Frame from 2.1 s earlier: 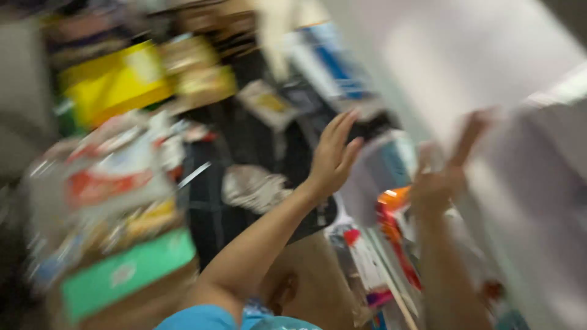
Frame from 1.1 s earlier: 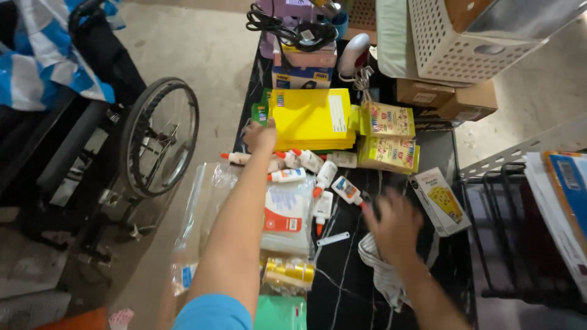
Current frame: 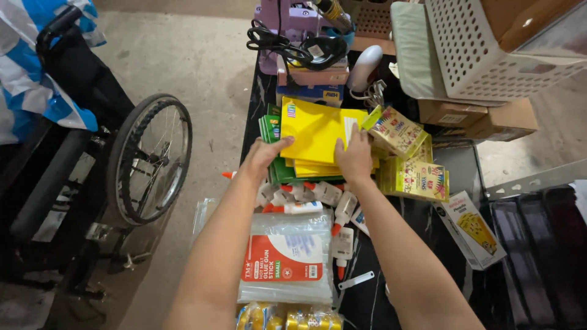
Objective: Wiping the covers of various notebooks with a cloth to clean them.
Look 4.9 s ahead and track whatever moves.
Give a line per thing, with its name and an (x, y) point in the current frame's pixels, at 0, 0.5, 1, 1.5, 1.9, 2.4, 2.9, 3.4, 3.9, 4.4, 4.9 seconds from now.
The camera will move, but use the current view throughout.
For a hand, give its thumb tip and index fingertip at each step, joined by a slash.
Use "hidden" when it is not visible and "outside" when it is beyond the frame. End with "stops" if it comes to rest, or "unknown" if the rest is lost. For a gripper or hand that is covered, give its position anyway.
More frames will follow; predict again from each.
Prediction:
white striped cloth: (393, 293) (393, 293) (393, 293) (393, 293) (393, 293) (393, 293) (393, 293) (393, 293) (432, 300) (476, 308) (526, 309)
stack of yellow and green notebooks: (316, 145) (317, 143) (317, 137) (316, 189) (415, 278) (438, 298) (419, 302) (420, 303) outside outside (401, 314)
yellow notebook: (323, 132) (324, 130) (320, 123) (315, 171) (413, 261) (445, 283) (423, 288) (422, 288) (417, 326) outside (409, 308)
left hand: (291, 140)/(292, 136) (300, 138)/(282, 129) (309, 140)/(288, 133) (284, 210)/(261, 179) (371, 289)/(356, 249) outside/(401, 307) (396, 311)/(373, 291) (384, 310)/(384, 285) (368, 314)/(378, 301) (418, 311)/(399, 285) (379, 286)/(356, 261)
right hand: (339, 140)/(357, 122) (348, 141)/(363, 128) (334, 166)/(340, 143) (337, 216)/(339, 206) (422, 328)/(422, 307) outside/(439, 311) outside (536, 314)/(499, 294) (450, 313)/(445, 293) (492, 321)/(481, 309) outside

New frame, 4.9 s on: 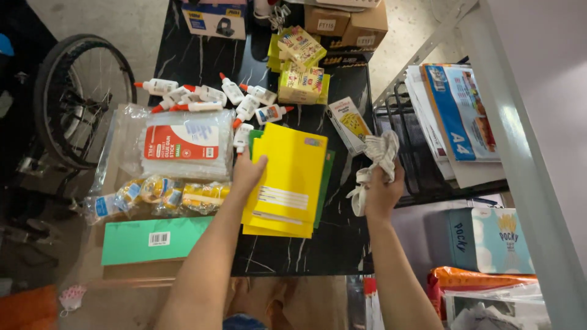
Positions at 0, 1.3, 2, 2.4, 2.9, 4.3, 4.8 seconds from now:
white striped cloth: (376, 165) (337, 169) (297, 144) (300, 178) (294, 170) (312, 145) (328, 143)
yellow notebook: (290, 174) (299, 171) (296, 167) (296, 167) (296, 167) (313, 175) (310, 159)
left hand: (265, 159)/(250, 146) (287, 170)/(267, 152) (279, 182)/(266, 160) (279, 182)/(266, 160) (274, 179)/(268, 157) (285, 175)/(289, 167) (294, 161)/(290, 142)
right hand: (378, 166)/(386, 157) (325, 167)/(336, 155) (287, 160)/(288, 133) (286, 198)/(286, 176) (288, 195)/(288, 171) (303, 167)/(300, 146) (313, 141)/(320, 138)

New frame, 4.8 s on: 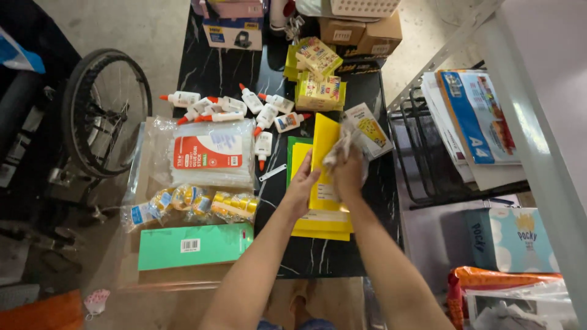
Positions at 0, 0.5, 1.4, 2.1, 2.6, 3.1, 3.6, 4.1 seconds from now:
white striped cloth: (347, 148) (376, 174) (310, 189) (306, 152) (328, 156) (331, 167) (380, 199) (315, 186)
yellow notebook: (332, 165) (336, 151) (317, 185) (320, 183) (319, 185) (321, 186) (342, 160) (319, 168)
left hand: (317, 167)/(311, 149) (306, 159)/(304, 142) (302, 180)/(305, 172) (305, 182)/(305, 172) (305, 180)/(306, 171) (302, 180)/(305, 173) (319, 161)/(320, 153) (306, 182)/(315, 179)
right hand: (335, 147)/(340, 145) (369, 163)/(365, 156) (311, 205)/(316, 180) (308, 159)/(309, 146) (325, 162)/(336, 145) (318, 170)/(333, 165) (382, 193)/(379, 189) (316, 207)/(328, 182)

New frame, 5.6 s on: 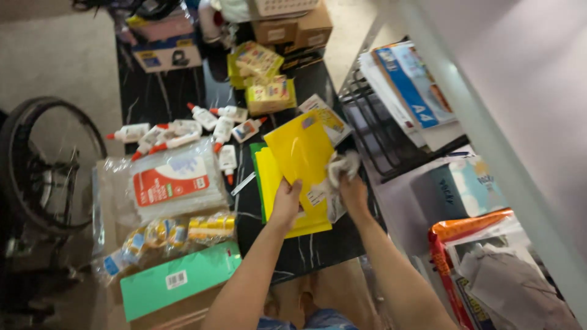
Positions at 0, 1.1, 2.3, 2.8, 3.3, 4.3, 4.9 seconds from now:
white striped cloth: (340, 174) (554, 117) (292, 187) (281, 164) (272, 154) (306, 142) (291, 163)
yellow notebook: (307, 158) outside (490, 84) stops
left hand: (299, 181)/(300, 173) (490, 37)/(495, 29) (274, 201)/(263, 186) stops
right hand: (343, 174)/(345, 175) (560, 111)/(580, 108) (286, 215)/(282, 190) (276, 187)/(270, 163) (269, 175)/(266, 157) (295, 155)/(299, 135) (276, 182)/(280, 164)

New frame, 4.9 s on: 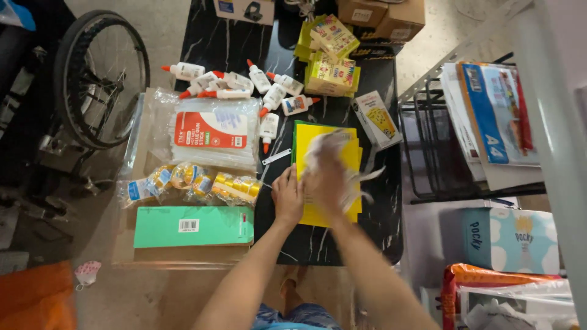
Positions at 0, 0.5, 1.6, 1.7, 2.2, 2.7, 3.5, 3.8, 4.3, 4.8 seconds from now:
white striped cloth: (328, 154) (321, 177) (332, 182) (349, 173) (339, 148) (332, 140) (374, 194) (415, 204) (331, 181) (329, 153)
yellow notebook: (328, 171) (328, 171) (330, 177) (329, 177) (330, 174) (332, 172) (338, 175) (371, 158) (329, 172) (329, 173)
left hand: (301, 182)/(295, 167) (303, 183)/(294, 165) (311, 174)/(317, 170) (313, 177)/(316, 168) (313, 176)/(315, 168) (316, 175)/(318, 167) (321, 179)/(324, 169) (344, 168)/(334, 155) (309, 173)/(316, 169) (311, 175)/(313, 166)
right hand: (308, 168)/(317, 152) (313, 196)/(322, 177) (321, 206)/(325, 184) (334, 193)/(343, 171) (329, 171)/(334, 146) (321, 149)/(329, 127) (361, 203)/(373, 193) (407, 190)/(409, 187) (320, 205)/(333, 180) (319, 170)/(324, 150)

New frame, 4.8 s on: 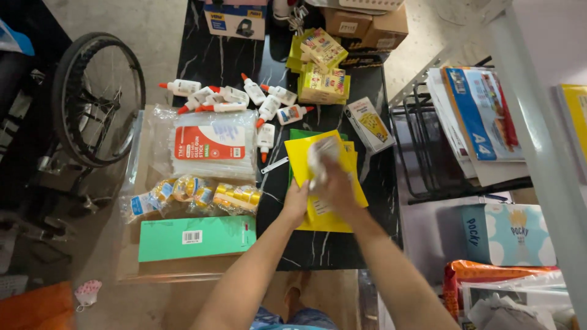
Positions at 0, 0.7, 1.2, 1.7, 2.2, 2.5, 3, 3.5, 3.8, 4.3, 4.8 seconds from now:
white striped cloth: (324, 158) (307, 138) (343, 151) (379, 202) (523, 204) outside outside outside (503, 177) (322, 181) (333, 154)
yellow notebook: (326, 177) (330, 178) (329, 181) (347, 152) (505, 106) outside outside outside outside outside hidden
left hand: (308, 179)/(310, 171) (311, 183)/(308, 175) (311, 181)/(308, 175) (332, 151)/(335, 144) (457, 114)/(467, 100) outside outside/(579, 67) (581, 57)/outside (345, 124)/(341, 108) (301, 186)/(294, 168) (304, 183)/(293, 165)
right hand: (315, 174)/(319, 155) (302, 149)/(307, 134) (321, 166)/(336, 148) (387, 186)/(380, 182) (561, 185)/(556, 173) outside (586, 163)/outside outside (487, 176)/(506, 168) (309, 200)/(312, 181) (319, 166)/(324, 149)

